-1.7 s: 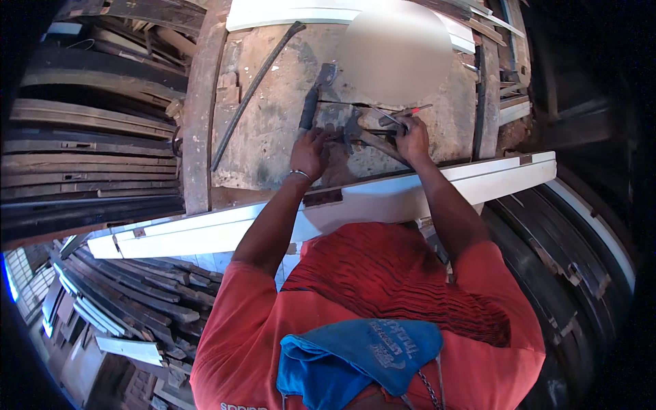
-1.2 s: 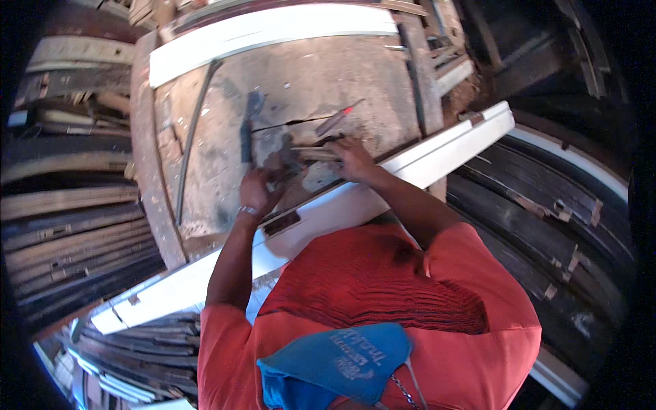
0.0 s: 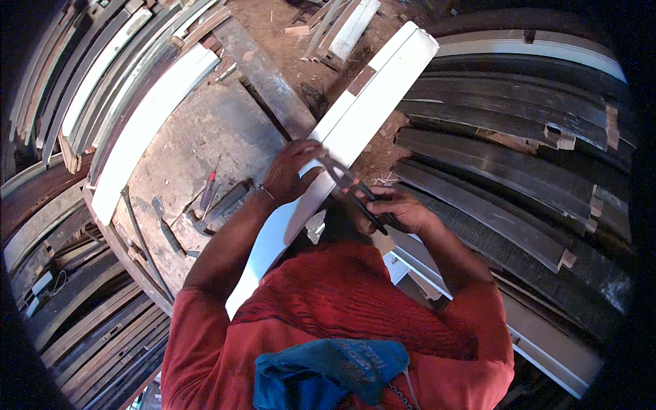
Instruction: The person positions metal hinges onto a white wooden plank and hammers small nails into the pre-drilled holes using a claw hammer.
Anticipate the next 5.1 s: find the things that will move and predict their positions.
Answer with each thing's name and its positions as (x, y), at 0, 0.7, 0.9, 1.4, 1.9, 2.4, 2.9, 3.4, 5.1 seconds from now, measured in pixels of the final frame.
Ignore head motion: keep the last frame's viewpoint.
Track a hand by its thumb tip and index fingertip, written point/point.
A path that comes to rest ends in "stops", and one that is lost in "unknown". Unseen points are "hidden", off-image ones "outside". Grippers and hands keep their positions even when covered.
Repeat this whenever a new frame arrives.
long white wooden plank with notches: (308, 184) (266, 237) (247, 265) (215, 310) (215, 310) (202, 316) (206, 321) (227, 341) (218, 395)
black-handled pincers: (354, 193) (258, 177) (217, 225) (191, 234) (194, 249) stops
left hand: (317, 169)/(320, 150) (233, 257)/(220, 249) (216, 278)/(211, 275) (222, 337)/(224, 336) (219, 345)/(215, 347) (197, 335)/(186, 324) (200, 343)/(191, 334) (226, 364)/(212, 363) (248, 387)/(228, 384)
right hand: (368, 206)/(355, 191) (280, 196)/(264, 175) (240, 231)/(220, 218) (206, 235)/(193, 227) (248, 299)/(256, 301) (243, 280)/(228, 269) (250, 288)/(238, 267) (276, 294)/(257, 282) unknown

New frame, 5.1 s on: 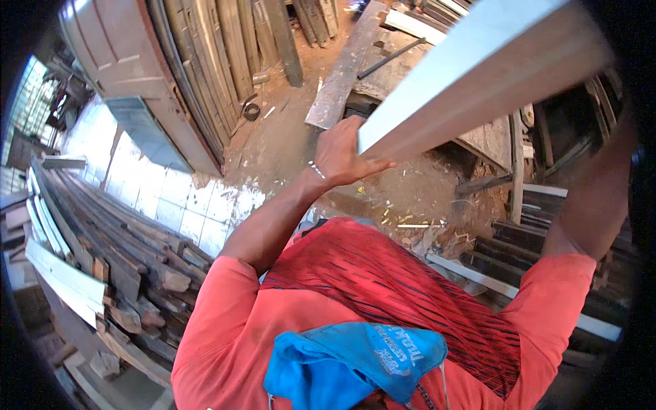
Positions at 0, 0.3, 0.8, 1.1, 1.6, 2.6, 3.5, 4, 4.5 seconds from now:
long white wooden plank with notches: (461, 87) (349, 62) (182, 116) (173, 153) (220, 164) (259, 211) (323, 181) (338, 185) (322, 163)
left hand: (389, 164)/(369, 127) (344, 153)/(329, 125) (35, 97)/(70, 44) (68, 123)/(85, 94) (51, 134)/(62, 108) (69, 153)/(78, 138) (164, 192)/(175, 176) (246, 186)/(257, 171) (372, 156)/(380, 150)

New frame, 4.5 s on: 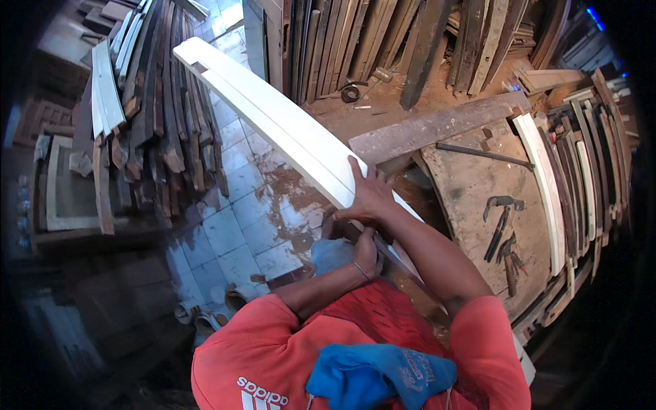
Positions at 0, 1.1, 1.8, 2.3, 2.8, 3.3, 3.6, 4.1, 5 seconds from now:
long white wooden plank with notches: (354, 184) (392, 200) stops
black-handled pincers: (497, 234) (497, 234) (497, 234) (497, 227) (478, 200) (349, 123) (311, 107) (280, 110) (282, 109)
left hand: (373, 221)/(386, 223) (347, 240)/(343, 238) (348, 233)/(343, 230) (330, 231)/(326, 232) (285, 116)/(285, 118) (294, 97)/(293, 95) (295, 90)/(293, 93) (290, 117)/(287, 128) (292, 112)/(290, 125)
right hand: (341, 218)/(353, 157) (506, 265)/(509, 260) (500, 258)/(505, 257) (486, 241)/(496, 230) (474, 220)/(473, 217) (356, 168)/(359, 158) (320, 144)/(320, 135) (279, 134)/(283, 130) (291, 138)/(288, 136)

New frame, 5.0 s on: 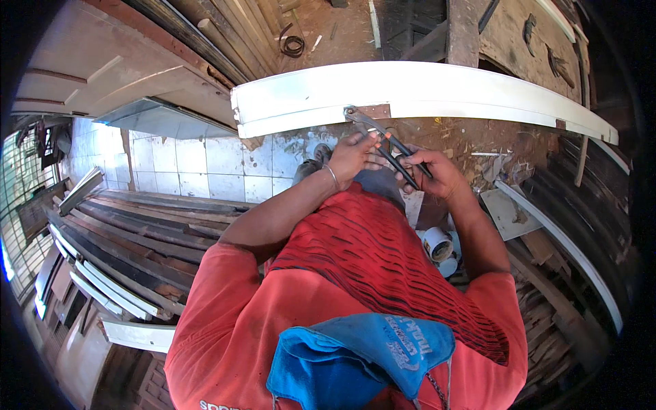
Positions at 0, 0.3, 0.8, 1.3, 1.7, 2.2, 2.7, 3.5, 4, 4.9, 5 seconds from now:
black-handled pincers: (385, 147) (391, 146) (394, 145) (393, 144) (393, 140) (397, 136) (397, 136) (389, 93) (377, 103) (344, 120) (346, 121)
left hand: (374, 133)/(378, 142) (376, 138)/(379, 146) (376, 136)/(382, 144) (375, 136)/(381, 143) (375, 134)/(381, 143) (380, 132)/(385, 140) (379, 133)/(385, 142) (380, 101)/(376, 88) (369, 100)/(379, 92) (339, 89)/(345, 80) (333, 83)/(337, 73)
right hand: (413, 156)/(395, 154) (421, 155)/(399, 148) (420, 152)/(398, 147) (420, 150)/(398, 146) (419, 145)/(398, 142) (425, 144)/(402, 141) (423, 143)/(404, 141) (421, 86)/(407, 74) (395, 104)/(402, 67) (336, 118)/(354, 109) (336, 121)/(353, 112)

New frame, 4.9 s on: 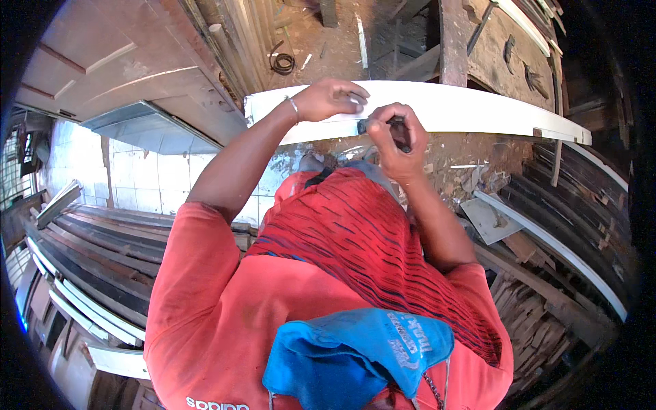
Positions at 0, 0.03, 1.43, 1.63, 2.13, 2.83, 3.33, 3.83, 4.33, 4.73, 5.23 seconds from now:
black-handled pincers: (390, 129) (393, 130) (385, 131) (387, 132) (395, 149) (387, 165) (367, 171) (370, 173) (369, 174) (373, 171) (372, 169)
left hand: (358, 104)/(361, 96) (352, 97)/(353, 89) (380, 147)/(384, 123) (362, 110)/(367, 101) (379, 134)/(391, 141) (374, 148)/(378, 152) (358, 147)/(360, 155) stops
right hand: (370, 129)/(383, 121) (371, 131)/(384, 124) (376, 140)/(380, 114) (385, 147)/(391, 116) (403, 146)/(397, 136) (412, 179)/(388, 180) (384, 193)/(367, 186) (385, 194)/(360, 194) (382, 193)/(359, 186) (394, 186)/(371, 179) (387, 186)/(369, 182)

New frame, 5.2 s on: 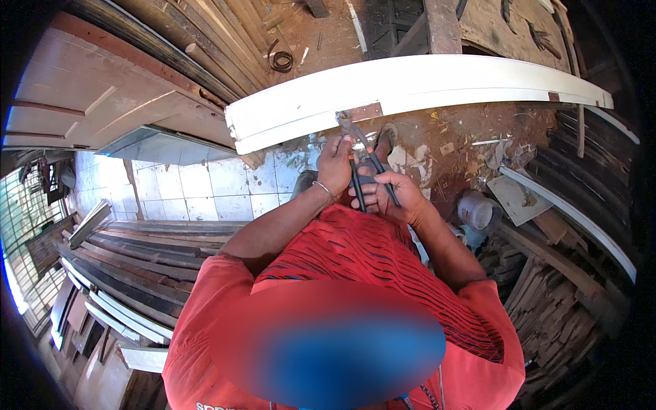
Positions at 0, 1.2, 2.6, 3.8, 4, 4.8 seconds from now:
black-handled pincers: (363, 159) (385, 107) (351, 165) (374, 86) (394, 101) (452, 161)
left hand: (347, 138)/(353, 144) (376, 117)/(386, 115) (343, 136)/(347, 150) (360, 107)/(378, 97) (366, 116)/(379, 112) (417, 124)/(426, 127)
right hand: (378, 175)/(360, 173) (422, 109)/(411, 102) (359, 181)/(343, 173) (407, 80)/(399, 79) (426, 104)/(413, 101) (470, 190)/(470, 177)

